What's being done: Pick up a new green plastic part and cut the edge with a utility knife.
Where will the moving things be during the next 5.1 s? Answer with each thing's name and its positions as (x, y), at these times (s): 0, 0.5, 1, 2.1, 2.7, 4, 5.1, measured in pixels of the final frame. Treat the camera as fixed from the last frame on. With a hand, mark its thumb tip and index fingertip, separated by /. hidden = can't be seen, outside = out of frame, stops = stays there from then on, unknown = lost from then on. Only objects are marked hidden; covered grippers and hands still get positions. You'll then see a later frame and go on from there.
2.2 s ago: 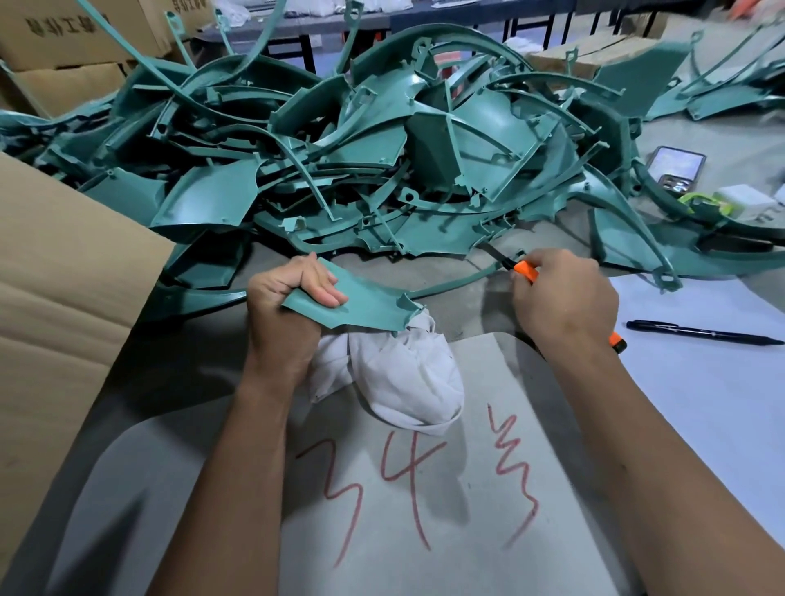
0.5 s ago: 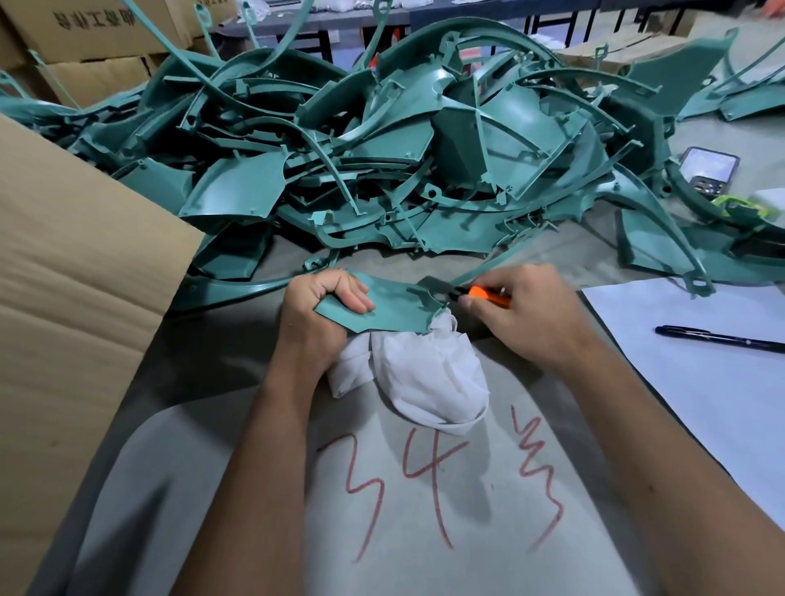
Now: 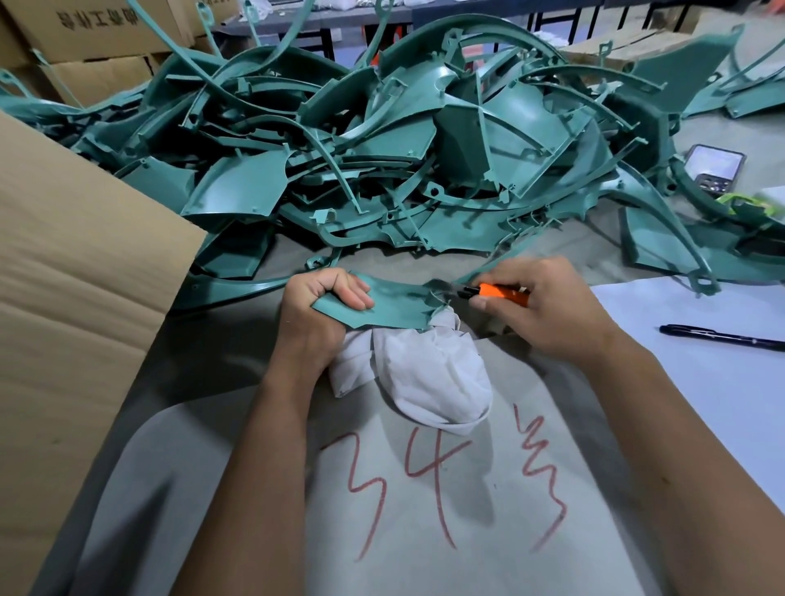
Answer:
green plastic part with curved arm: (385, 306) (380, 296) (387, 294) (385, 270) (409, 264) (319, 334) (366, 345)
orange and black utility knife: (505, 295) (509, 274) (494, 291) (470, 284) (507, 268) (499, 266) (484, 288)
left hand: (350, 314)/(364, 296) (342, 305)/(357, 297) (344, 300)/(366, 288) (377, 287)/(406, 259) (373, 291)/(380, 294) (343, 269)/(352, 299) (378, 293)/(384, 320)
right hand: (473, 298)/(470, 292) (480, 271)/(481, 270) (460, 285)/(468, 301) (445, 269)/(463, 289) (484, 250)/(498, 276) (475, 253)/(487, 293) (453, 269)/(475, 305)

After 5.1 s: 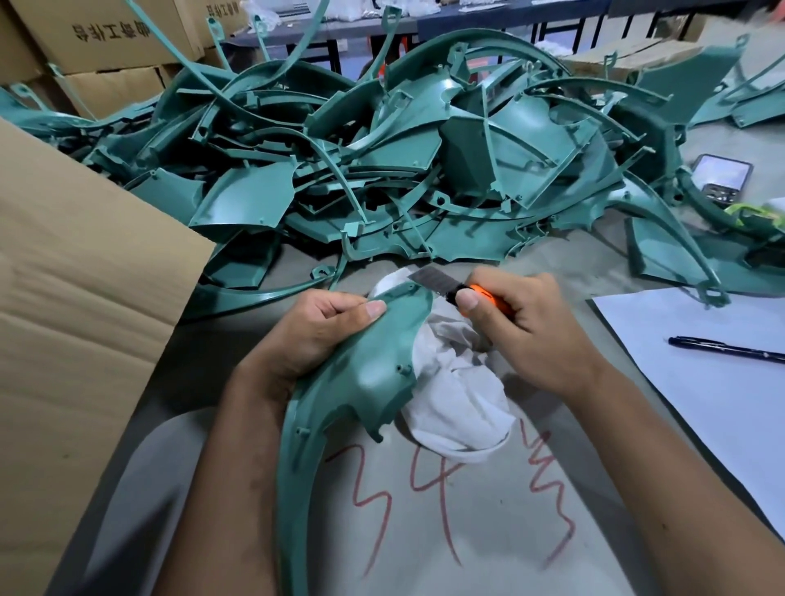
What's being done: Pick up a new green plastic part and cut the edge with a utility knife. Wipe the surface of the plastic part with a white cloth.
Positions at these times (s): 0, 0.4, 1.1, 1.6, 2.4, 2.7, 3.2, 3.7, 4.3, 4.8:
green plastic part with curved arm: (372, 356) (389, 349) (445, 286) (477, 289) (470, 283) (480, 279) (450, 245) (396, 218) (447, 275) (470, 282)
orange and black utility knife: (491, 301) (510, 270) (557, 257) (519, 273) (528, 278) (549, 262) (547, 283) (614, 374) stops
white cloth: (451, 381) (451, 381) (451, 381) (451, 381) (451, 381) (451, 381) (451, 381) (390, 366) (540, 262) (523, 283)
left hand: (384, 304)/(390, 331) (400, 297)/(398, 332) (432, 298)/(444, 277) (459, 315)/(484, 290) (451, 316)/(483, 305) (453, 316)/(488, 301) (433, 278)/(449, 268) (378, 244)/(384, 261) (434, 293)/(444, 281) (423, 325)/(475, 268)
right hand: (459, 282)/(481, 318) (487, 256)/(504, 298) (542, 247)/(548, 249) (501, 263)/(499, 220) (510, 262)/(503, 227) (538, 244)/(534, 207) (522, 292)/(525, 261) (391, 394)/(392, 348) (564, 261)/(571, 241) (511, 247)/(513, 238)

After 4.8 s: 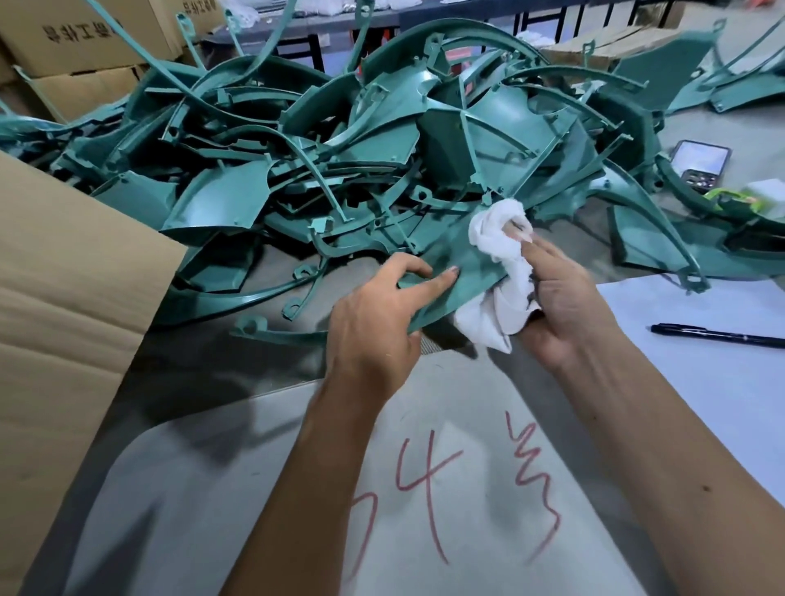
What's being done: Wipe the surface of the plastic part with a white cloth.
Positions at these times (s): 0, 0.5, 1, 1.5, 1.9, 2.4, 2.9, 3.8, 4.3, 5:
green plastic part with curved arm: (451, 276) (502, 284) (459, 323) (458, 256) (454, 253) (409, 267) (437, 245) (411, 321) (381, 329) (326, 319)
white cloth: (500, 276) (549, 270) (501, 233) (546, 220) (548, 225) (484, 257) (529, 226) (490, 257) (471, 260) (407, 308)
left hand: (406, 322)/(456, 262) (433, 310)/(487, 282) (420, 276)/(386, 309) (448, 259)/(411, 264) (459, 274)/(442, 231) (416, 293)/(413, 275) (465, 277)/(411, 206) (404, 337)/(398, 261) (356, 329)/(349, 316) (288, 284)/(263, 299)
right hand: (491, 240)/(494, 231) (540, 260)/(533, 256) (496, 256)/(489, 244) (529, 252)/(534, 275) (521, 268)/(511, 261) (477, 270)/(451, 258) (513, 255)/(502, 274) (469, 280)/(456, 263) (444, 296)/(434, 280) (388, 335)/(377, 327)

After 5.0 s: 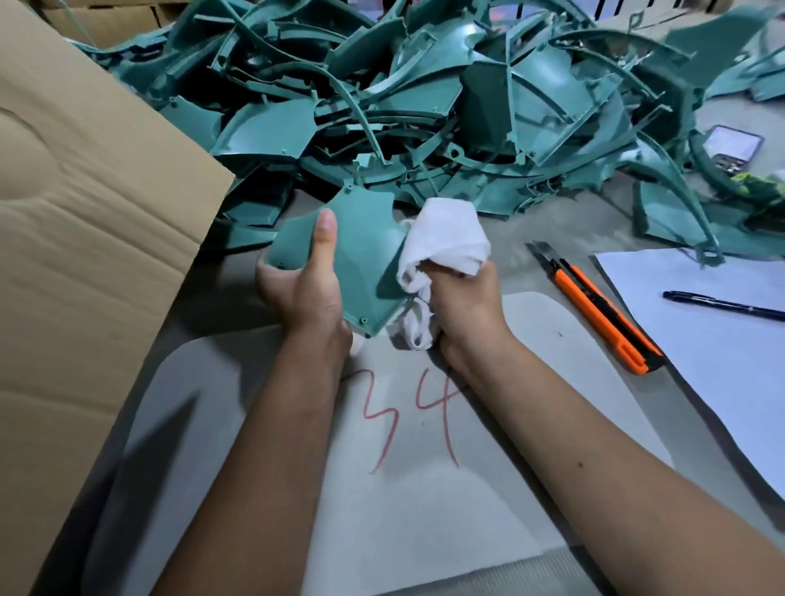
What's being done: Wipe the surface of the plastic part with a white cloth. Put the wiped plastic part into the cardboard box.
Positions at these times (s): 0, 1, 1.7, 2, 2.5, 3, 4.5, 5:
green plastic part with curved arm: (358, 256) (350, 253) (430, 260) (383, 255) (405, 248) (370, 249) hidden outside
white cloth: (439, 248) (550, 203) (523, 186) (420, 235) (513, 225) (568, 198) (458, 377) (458, 377)
left hand: (327, 217)/(302, 231) (323, 210)/(280, 222) (451, 269)/(424, 257) (407, 257)/(408, 242) (414, 241)/(391, 240) (348, 231)/(337, 199) unknown
right hand: (416, 276)/(408, 265) (563, 202)/(579, 192) (485, 220)/(491, 216) (429, 237)/(435, 238) (503, 227)/(521, 227) (532, 192)/(527, 204) unknown

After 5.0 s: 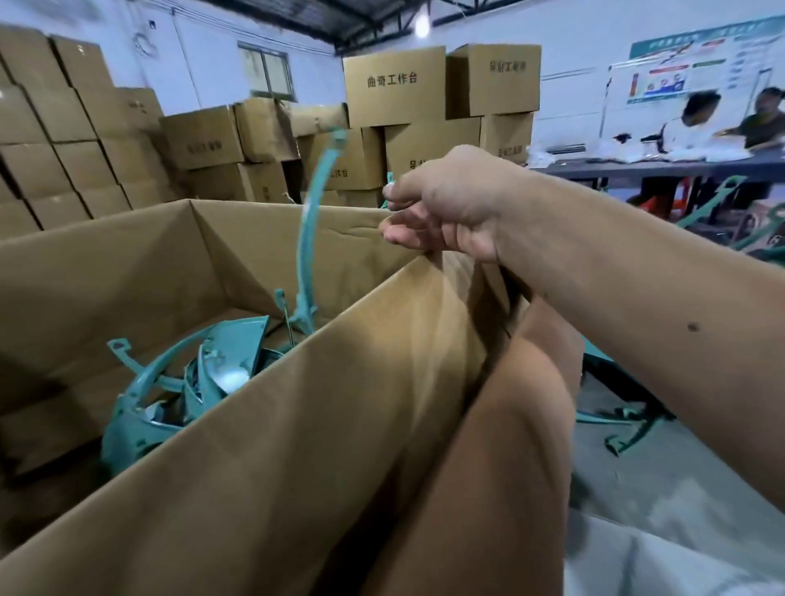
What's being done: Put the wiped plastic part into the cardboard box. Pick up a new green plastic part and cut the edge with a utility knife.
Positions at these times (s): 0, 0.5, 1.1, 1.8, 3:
green plastic part with curved arm: (625, 341) (625, 341) (625, 341) (625, 341) outside
right hand: (386, 196)/(391, 202) (707, 331)/(698, 339) (784, 381)/(765, 399) (705, 408)/(694, 412) outside

